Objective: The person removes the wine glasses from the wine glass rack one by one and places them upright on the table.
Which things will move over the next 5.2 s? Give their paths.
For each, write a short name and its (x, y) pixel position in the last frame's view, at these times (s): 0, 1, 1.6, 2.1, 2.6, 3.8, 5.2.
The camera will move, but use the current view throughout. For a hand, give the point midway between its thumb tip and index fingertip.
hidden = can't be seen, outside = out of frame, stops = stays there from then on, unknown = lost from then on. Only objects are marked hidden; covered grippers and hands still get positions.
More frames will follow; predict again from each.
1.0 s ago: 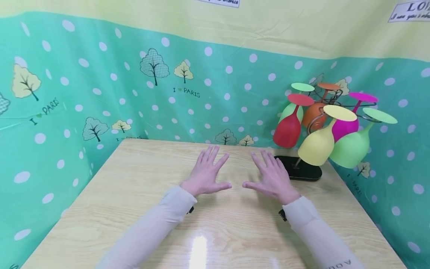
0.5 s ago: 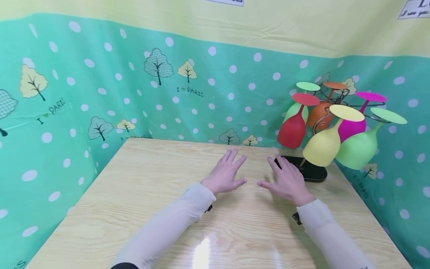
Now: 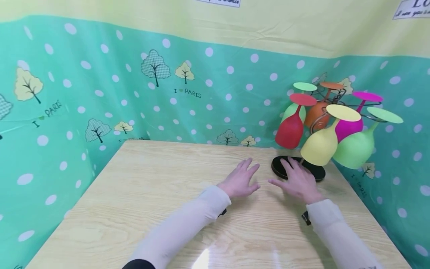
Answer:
black wire wine glass rack with oval base: (299, 167) (299, 167) (299, 167) (297, 168) (298, 168) (296, 168) (290, 169)
light green plastic wine glass: (358, 145) (358, 145) (358, 145) (359, 145) (359, 145) (356, 146) (348, 147)
left hand: (258, 175) (270, 173) (275, 174) (277, 177) (281, 179) (280, 182) (272, 175)
right hand: (276, 170) (300, 169) (309, 165) (311, 165) (312, 167) (310, 171) (306, 169)

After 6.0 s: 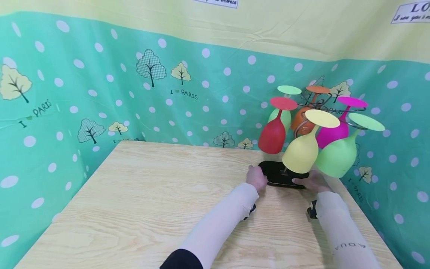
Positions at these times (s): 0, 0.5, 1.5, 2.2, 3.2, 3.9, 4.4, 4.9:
black wire wine glass rack with oval base: (284, 174) (281, 175) (275, 175) (270, 174) (264, 174) (260, 174) (257, 174) (255, 174)
light green plastic wine glass: (340, 152) (337, 153) (328, 153) (321, 152) (313, 152) (307, 151) (303, 151) (301, 151)
left hand: (261, 177) (258, 177) (251, 176) (245, 176) (241, 176) (236, 176) (233, 176) (230, 175)
right hand: (299, 176) (297, 175) (291, 175) (288, 176) (282, 171) (278, 169) (274, 169) (272, 169)

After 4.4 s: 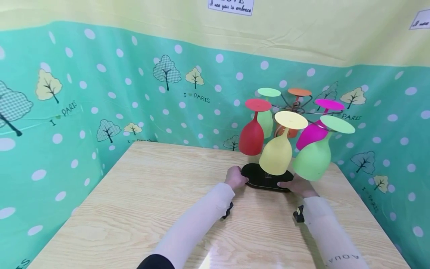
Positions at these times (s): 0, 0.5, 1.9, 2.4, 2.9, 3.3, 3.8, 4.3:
black wire wine glass rack with oval base: (267, 178) (265, 178) (257, 177) (254, 177) (251, 177) (249, 176) (246, 176) (244, 176)
light green plastic wine glass: (315, 156) (312, 156) (301, 154) (295, 154) (292, 154) (289, 153) (285, 152) (282, 152)
left hand: (243, 179) (240, 178) (232, 177) (229, 177) (226, 177) (224, 176) (221, 175) (218, 175)
right hand: (285, 173) (282, 173) (274, 172) (271, 173) (268, 173) (267, 173) (264, 173) (261, 173)

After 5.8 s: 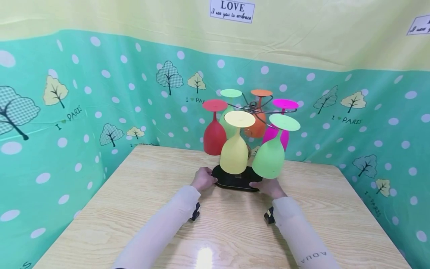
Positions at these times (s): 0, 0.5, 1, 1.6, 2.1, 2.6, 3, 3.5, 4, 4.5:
light green plastic wine glass: (271, 153) (267, 153) (264, 152) stops
right hand: (254, 174) (251, 174) (248, 173) (247, 174) (246, 174) (246, 174) (247, 173) (253, 177) (272, 159) (289, 136)

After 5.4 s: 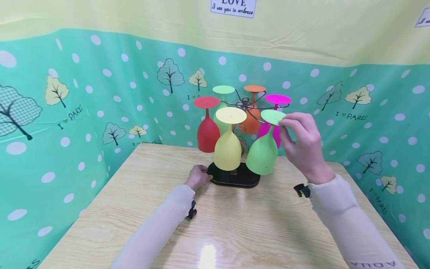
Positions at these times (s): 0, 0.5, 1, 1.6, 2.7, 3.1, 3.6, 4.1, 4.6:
light green plastic wine glass: (263, 150) (263, 153) (260, 155) (257, 148) (273, 151) (276, 159) (273, 170) (265, 178) (258, 181)
left hand: (207, 175) (207, 175) (206, 175) (207, 175) (207, 175) (206, 175) (212, 175) (222, 182) (229, 188)
right hand: (280, 124) (278, 125) (271, 124) (266, 110) (294, 115) (305, 127) (302, 144) (294, 156) (287, 162)

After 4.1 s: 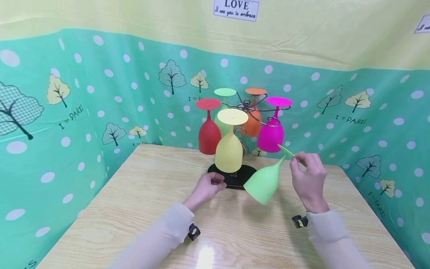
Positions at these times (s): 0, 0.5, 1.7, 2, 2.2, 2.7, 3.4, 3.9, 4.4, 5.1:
light green plastic wine glass: (265, 180) (258, 183) (244, 186) (238, 184) (235, 184) (230, 181) (213, 170) (206, 165) (200, 164) (191, 162)
left hand: (222, 184) (229, 190) (227, 190) (225, 188) (223, 185) (220, 182) (203, 168) (198, 165) (193, 163) (186, 159)
right hand: (295, 158) (288, 164) (275, 175) (269, 177) (266, 178) (260, 180) (261, 181) (261, 180) (256, 181) (257, 180)

